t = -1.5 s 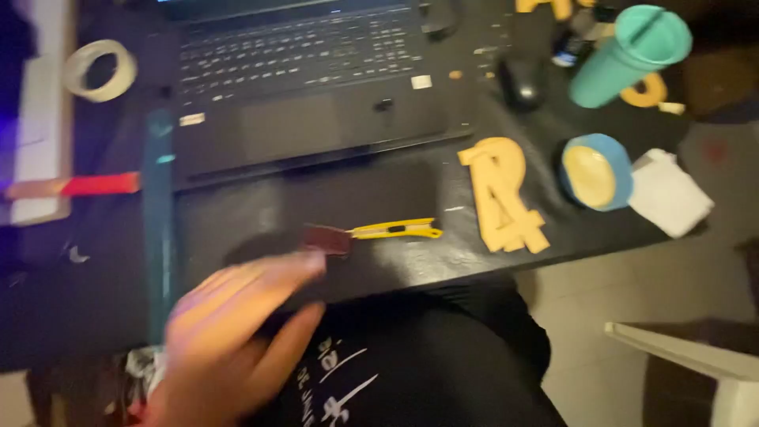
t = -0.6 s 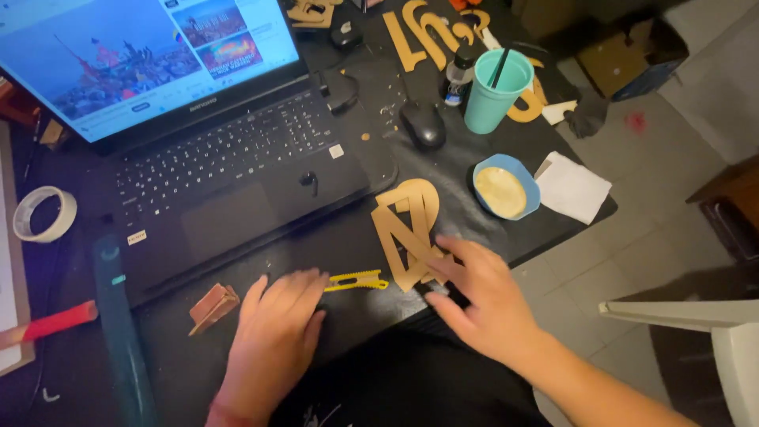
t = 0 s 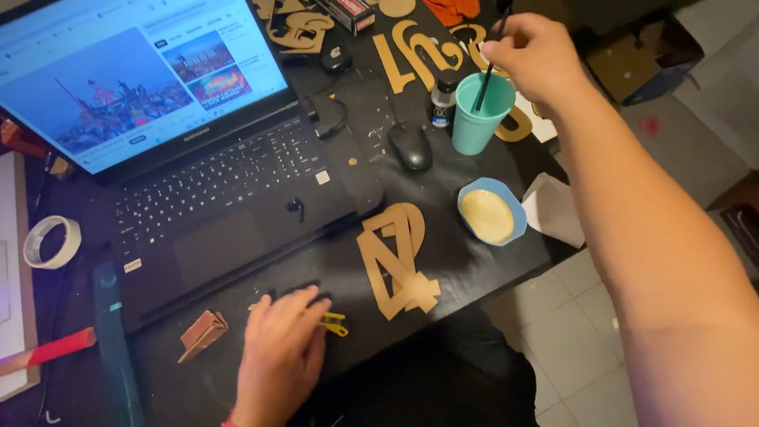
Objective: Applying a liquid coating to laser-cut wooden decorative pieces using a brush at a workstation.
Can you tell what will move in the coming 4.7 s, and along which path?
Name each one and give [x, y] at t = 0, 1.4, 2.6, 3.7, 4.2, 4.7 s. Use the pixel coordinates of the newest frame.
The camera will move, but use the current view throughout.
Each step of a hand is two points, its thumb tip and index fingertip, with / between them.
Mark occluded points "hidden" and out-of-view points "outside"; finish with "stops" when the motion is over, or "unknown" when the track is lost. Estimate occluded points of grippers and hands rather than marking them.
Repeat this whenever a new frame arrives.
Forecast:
yellow utility knife: [328, 321] [310, 320] stops
black paintbrush: [490, 65] [489, 105] stops
teal plastic cup: [480, 113] [466, 128] stops
wooden number 3: [515, 119] [498, 102] [479, 95] stops
left hand: [316, 327]/[326, 305] [459, 153]/[454, 142] [311, 324]/[308, 328] unknown
right hand: [489, 50]/[505, 45] [515, 139]/[519, 108] [481, 167]/[479, 147] [540, 150]/[544, 121] [504, 242]/[503, 230] [411, 341]/[405, 334]

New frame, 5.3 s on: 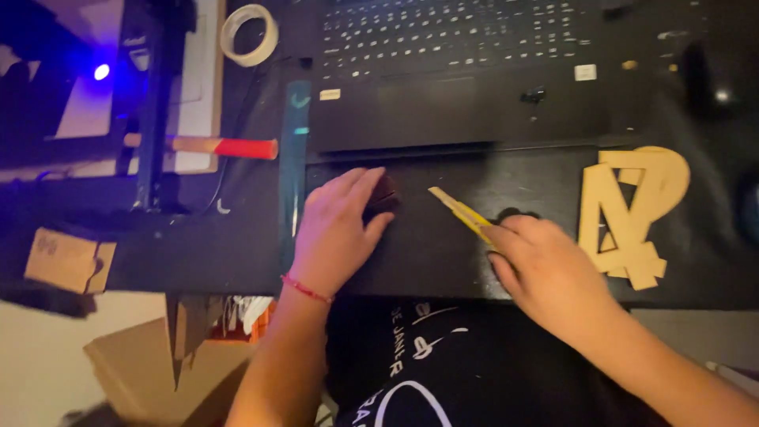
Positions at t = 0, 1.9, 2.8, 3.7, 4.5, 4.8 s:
folded reddish sandpaper: [382, 195] hidden [221, 218] stops
stack of wooden numbers: [629, 216] [629, 216] [603, 246] [659, 239] [399, 251] [291, 231]
translucent blue ruler: [293, 172] hidden [246, 157] stops
right hand: [494, 264]/[486, 234] outside [661, 255]/[683, 205] [664, 328]/[660, 316] [412, 295]/[418, 289] [466, 332]/[459, 304]

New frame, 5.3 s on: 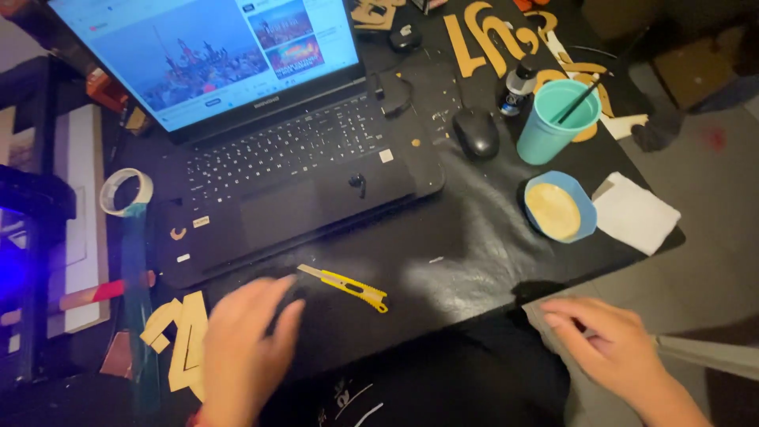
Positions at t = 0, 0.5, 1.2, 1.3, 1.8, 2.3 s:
left hand: [297, 307]/[290, 282] [465, 147]/[501, 127] [454, 163]/[483, 143] [455, 161]/[484, 136] [463, 99]/[470, 90] [473, 75]/[476, 53]
right hand: [550, 322]/[542, 313] [566, 322]/[558, 307] [579, 304]/[568, 290] [578, 305]/[567, 293] [597, 302]/[584, 287] [637, 320]/[634, 285]

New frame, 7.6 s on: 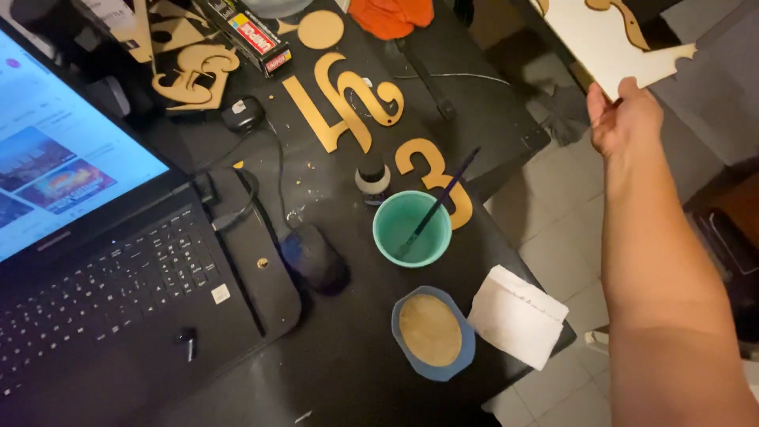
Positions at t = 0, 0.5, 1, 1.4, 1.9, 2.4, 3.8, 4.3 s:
white offcut board: [607, 42] [754, 141] outside [465, 401] outside outside outside outside
wooden scroll with ball end: [626, 20] outside outside [493, 371] outside [397, 408] [419, 365] [399, 377]
leaf-shaped wooden flourish: hidden hidden outside [412, 341] outside outside outside [330, 413]
C-shaped wooden flourish: hidden hidden [674, 265] [255, 385] outside outside outside outside
long wavy wooden flourish: hidden [637, 83] [668, 315] outside outside outside outside outside
right hand: [626, 79]/[622, 82] outside outside outside outside outside/[548, 419] outside [584, 393]/[578, 379]

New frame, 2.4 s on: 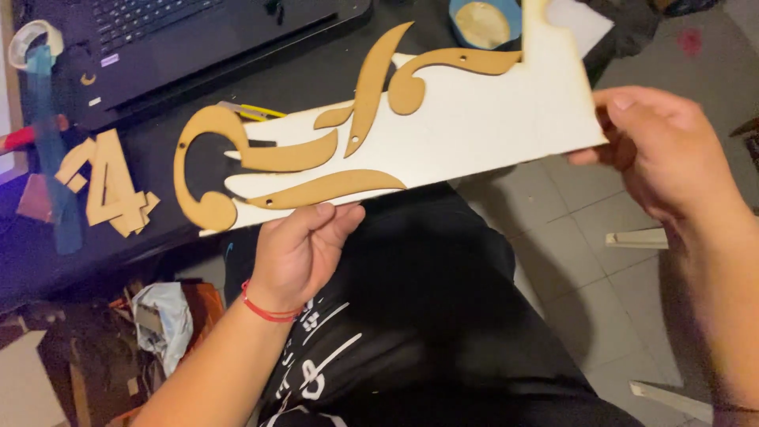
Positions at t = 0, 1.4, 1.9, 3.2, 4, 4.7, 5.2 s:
yellow utility knife: [255, 113] [255, 113] [255, 113] outside [437, 17] [565, 34] [565, 34]
white offcut board: [421, 136] [448, 126] [426, 143] [325, 154] [343, 122] [359, 139] [426, 142]
wooden scroll with ball end: [448, 63] [465, 55] [446, 93] [374, 118] [376, 101] [377, 99] [409, 82]
leaf-shaped wooden flourish: [374, 83] [388, 76] [385, 108] [334, 150] [337, 134] [325, 98] [307, 87]
C-shaped wooden flourish: [231, 133] [264, 117] [263, 147] [203, 164] [210, 132] [173, 108] [150, 113]
long wavy wooden flourish: [314, 190] [342, 178] [333, 196] [271, 204] [273, 181] hidden hidden
left hand: [329, 207]/[332, 169] [356, 195]/[352, 149] [352, 211]/[352, 204] [284, 212]/[288, 194] [280, 181]/[318, 202] [318, 162]/[321, 110] [266, 110]/[272, 95]
right hand: [607, 105]/[577, 106] [656, 157]/[639, 163] [612, 110]/[608, 101] [268, 19]/[257, 1] [517, 62]/[522, 64] [431, 134]/[433, 171] [519, 109]/[518, 139]

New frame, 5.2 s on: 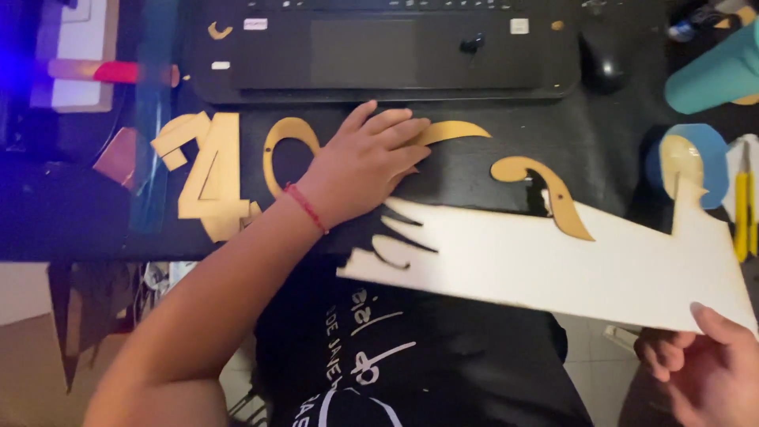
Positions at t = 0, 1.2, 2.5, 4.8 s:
white offcut board: [557, 263] outside outside hidden
leaf-shaped wooden flourish: [445, 132] [428, 135] stops
C-shaped wooden flourish: [296, 136] [388, 138] hidden hidden
left hand: [412, 167]/[426, 153] [571, 204]/[588, 183] outside outside
right hand: [701, 312]/[682, 338] outside outside [643, 295]/[637, 272]

